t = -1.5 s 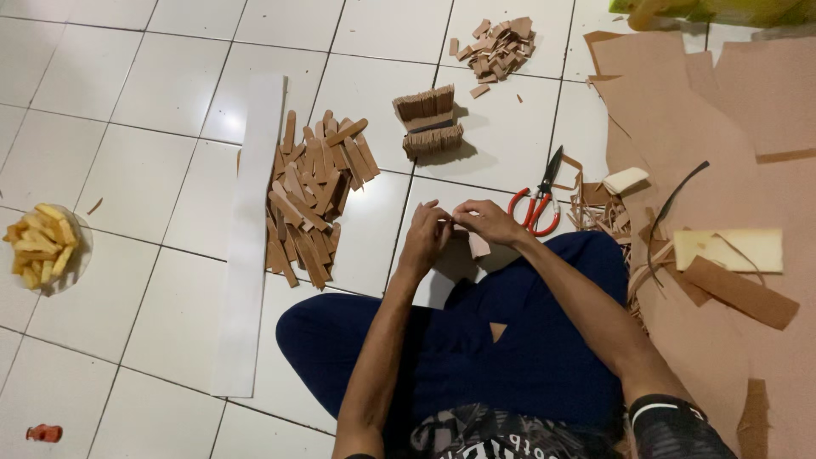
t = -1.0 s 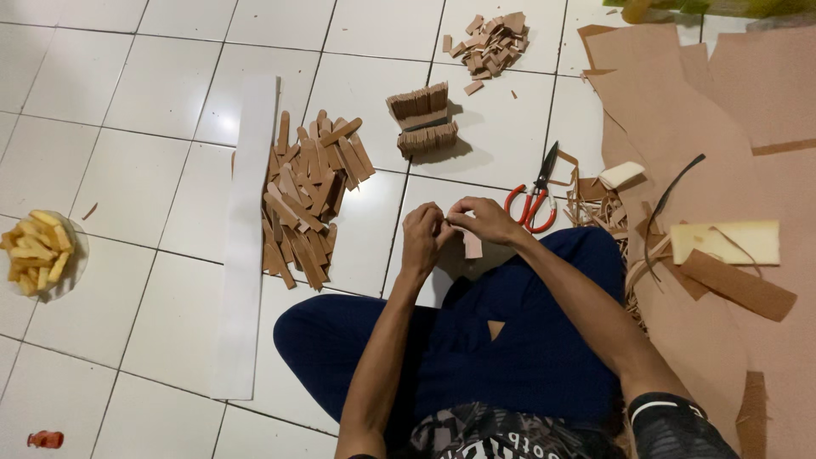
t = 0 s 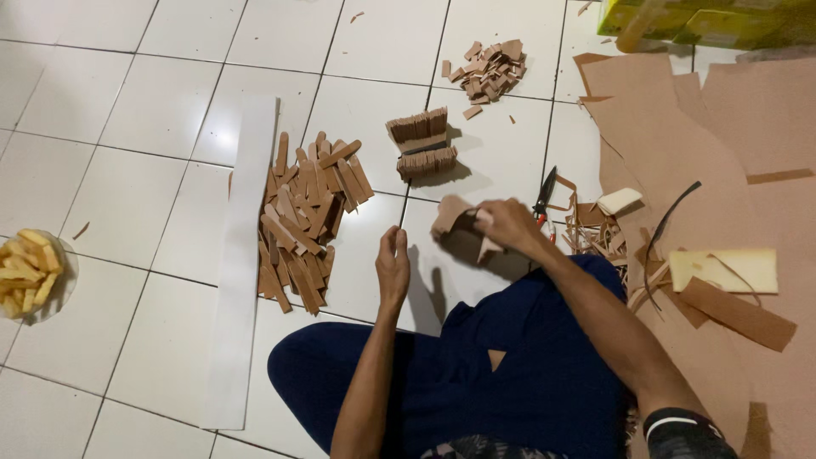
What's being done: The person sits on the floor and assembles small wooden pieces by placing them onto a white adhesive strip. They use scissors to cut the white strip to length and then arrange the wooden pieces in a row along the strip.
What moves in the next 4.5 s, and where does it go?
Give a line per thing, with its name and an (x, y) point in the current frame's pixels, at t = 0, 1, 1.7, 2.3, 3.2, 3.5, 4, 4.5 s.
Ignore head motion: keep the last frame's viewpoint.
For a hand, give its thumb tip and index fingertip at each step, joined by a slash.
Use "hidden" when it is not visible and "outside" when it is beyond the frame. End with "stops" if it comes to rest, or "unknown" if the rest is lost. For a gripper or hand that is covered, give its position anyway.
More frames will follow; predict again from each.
banded stack of brown cutouts: (422, 143) (426, 153) (452, 175) (457, 174) (468, 172) (467, 170) (457, 179) (494, 154)
banded stack of brown cutouts: (462, 223) (502, 145) (532, 149) (544, 149) (529, 163) (531, 163) (540, 155) (557, 141)
left hand: (403, 234)/(395, 228) (431, 194)/(430, 178) (439, 215)/(422, 202) (444, 217)/(432, 198) (462, 214)/(454, 191) (450, 218)/(453, 194) (436, 221)/(439, 197) (480, 198)/(475, 168)
right hand: (478, 226)/(475, 215) (503, 183)/(536, 161) (551, 170)/(560, 155) (508, 203)/(516, 160) (536, 170)/(548, 166) (534, 195)/(546, 176) (548, 176)/(559, 166) (560, 168)/(574, 150)

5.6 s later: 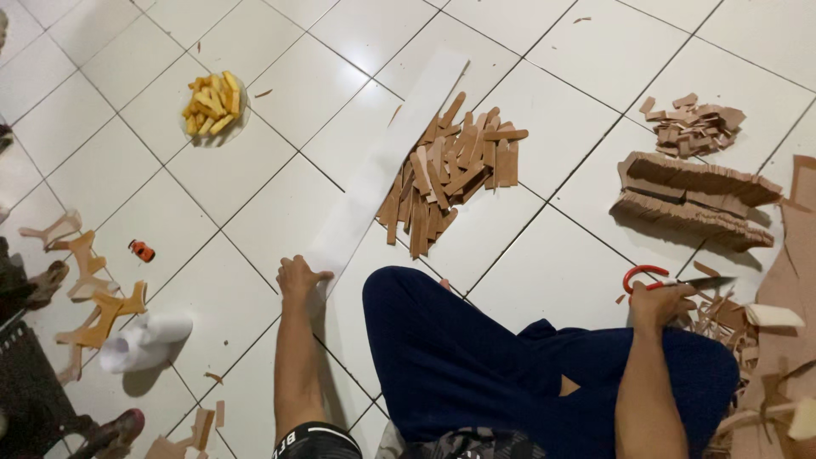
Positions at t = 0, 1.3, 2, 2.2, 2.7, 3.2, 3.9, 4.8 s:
red-handled scissors: (668, 284) (599, 384) (613, 433) (616, 431) (641, 423) (609, 412) (641, 428) (647, 437)
wide white strip: (379, 172) (611, 240) (733, 291) (738, 288) (810, 215) (791, 212) (805, 241) (800, 244)
left hand: (331, 277)/(302, 267) (553, 315)/(557, 299) (608, 347)/(603, 290) (611, 346)/(605, 289) (646, 328)/(650, 253) (606, 327)/(604, 255) (631, 342)/(632, 265) (644, 351)/(639, 283)
right hand: (634, 281)/(699, 288) (619, 374)/(572, 380) (600, 417)/(585, 407) (600, 413)/(588, 415) (621, 405)/(615, 404) (596, 405)/(589, 394) (624, 423)/(613, 403) (626, 422)/(619, 434)

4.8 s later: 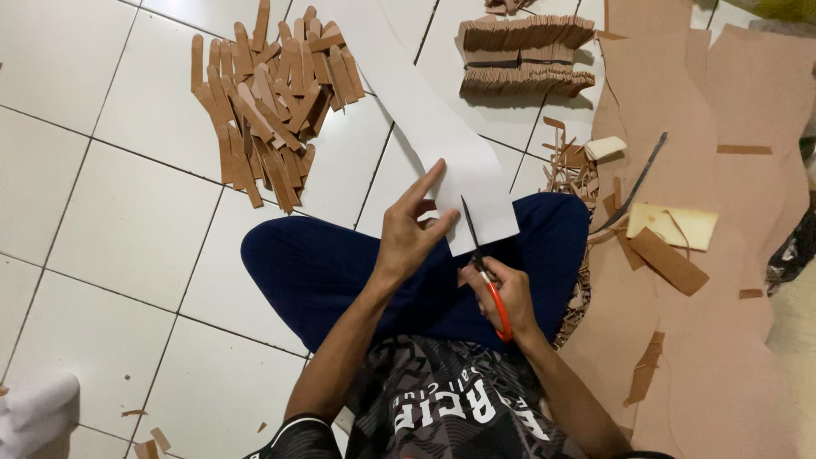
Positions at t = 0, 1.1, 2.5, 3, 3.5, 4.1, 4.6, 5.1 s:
red-handled scissors: (485, 273) (485, 278) (490, 276) (493, 264) (502, 252) (503, 237) (501, 212) (490, 189)
wide white strip: (431, 125) (439, 143) (462, 139) (477, 138) (494, 126) (503, 119) (504, 85) (489, 49)
left hand: (458, 215)/(440, 161) (458, 225)/(448, 175) (460, 203)/(452, 160) (474, 216)/(465, 169) (485, 203)/(477, 154) (485, 187)/(472, 126) (479, 143)/(463, 72) (459, 94)/(436, 15)
right hand: (466, 269)/(467, 279) (468, 275)/(471, 290) (473, 272)/(477, 293) (478, 262)/(477, 271) (488, 248)/(487, 260) (490, 234)/(484, 233) (484, 207)/(488, 206) (470, 188)/(474, 193)

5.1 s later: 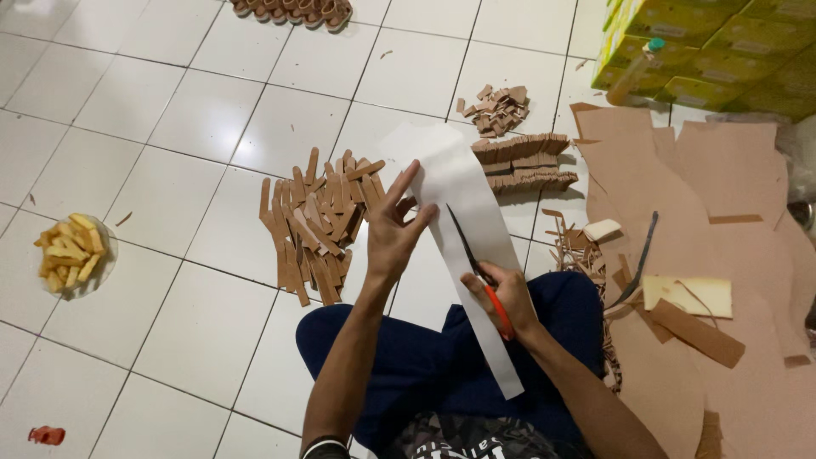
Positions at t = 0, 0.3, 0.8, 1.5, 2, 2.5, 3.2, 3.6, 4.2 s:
red-handled scissors: (481, 277) (477, 270) (472, 260) (476, 285) (477, 293) (480, 284) (475, 278) (482, 298) (481, 285)
wide white strip: (456, 179) (452, 172) (428, 141) (447, 183) (441, 178) (444, 157) (442, 165) (446, 184) (450, 175)
left hand: (439, 209)/(417, 162) (446, 227)/(424, 178) (438, 214)/(416, 164) (441, 234)/(416, 188) (433, 225)/(414, 182) (449, 239)/(430, 191) (447, 244)/(427, 202) (441, 234)/(421, 193) (445, 235)/(429, 196)
right hand: (461, 277)/(470, 281) (456, 267)/(462, 272) (449, 258)/(456, 251) (457, 284)/(465, 290) (456, 289)/(468, 301) (458, 281)/(470, 294) (456, 277)/(461, 272) (462, 295)/(469, 305) (461, 283)/(470, 299)

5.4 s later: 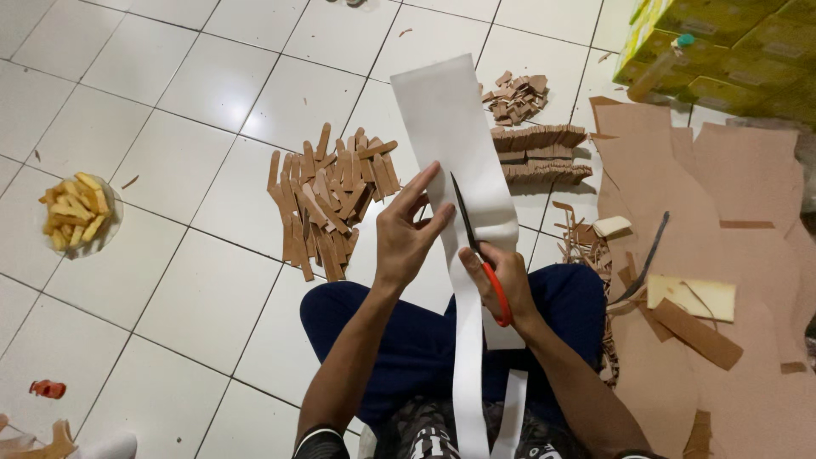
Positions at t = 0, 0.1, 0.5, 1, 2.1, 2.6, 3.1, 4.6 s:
red-handled scissors: (479, 255) (480, 255) (474, 263) (476, 242) (486, 226) (476, 228) (502, 335) (532, 334)
wide white strip: (474, 179) (476, 179) (460, 169) (483, 201) (505, 204) (487, 236) (410, 313) (462, 186)
narrow white strip: hidden hidden hidden hidden hidden (462, 359) (363, 309) (363, 309)
left hand: (454, 210)/(437, 166) (454, 212)/(437, 169) (428, 168)/(415, 126) (455, 205)/(435, 154) (467, 195)/(458, 149) (445, 203)/(435, 166) (399, 269)/(386, 261) (477, 248)/(474, 221)
right hand: (464, 253)/(470, 275) (460, 253)/(468, 271) (472, 253)/(466, 276) (457, 236)/(465, 256) (468, 221)/(474, 235) (458, 223)/(459, 243) (482, 346)/(494, 315) (523, 332)/(514, 338)

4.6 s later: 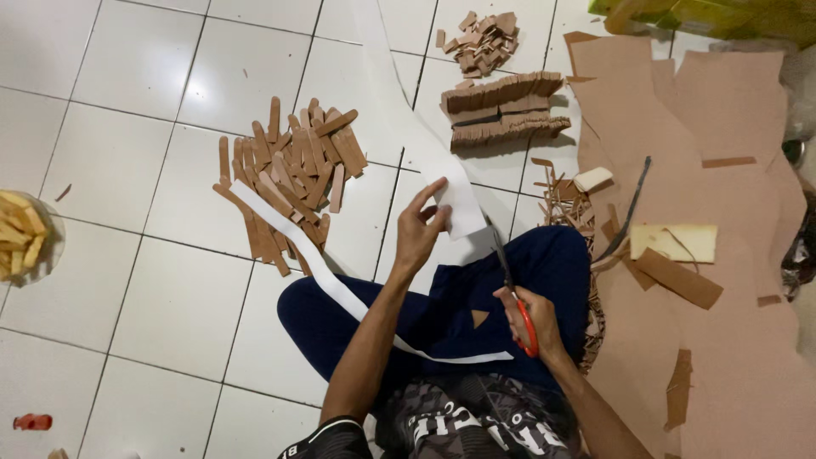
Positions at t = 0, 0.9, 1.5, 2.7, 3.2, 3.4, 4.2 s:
red-handled scissors: (513, 291) (491, 283) (489, 279) (489, 286) (490, 283) (488, 284) (482, 272)
wide white strip: (427, 147) (418, 157) (418, 154) (427, 166) (434, 169) (438, 170) (446, 172)
left hand: (450, 212)/(444, 183) (455, 231)/(439, 186) (461, 234)/(445, 191) (451, 224)/(438, 188) (457, 236)/(446, 198) (453, 228)/(441, 191) (445, 209)/(433, 170)
right hand: (504, 290)/(496, 295) (472, 279)/(476, 286) (470, 277)/(474, 285) (474, 281)/(477, 301) (471, 281)/(482, 299) (473, 279)/(479, 293) (471, 271)/(475, 281)

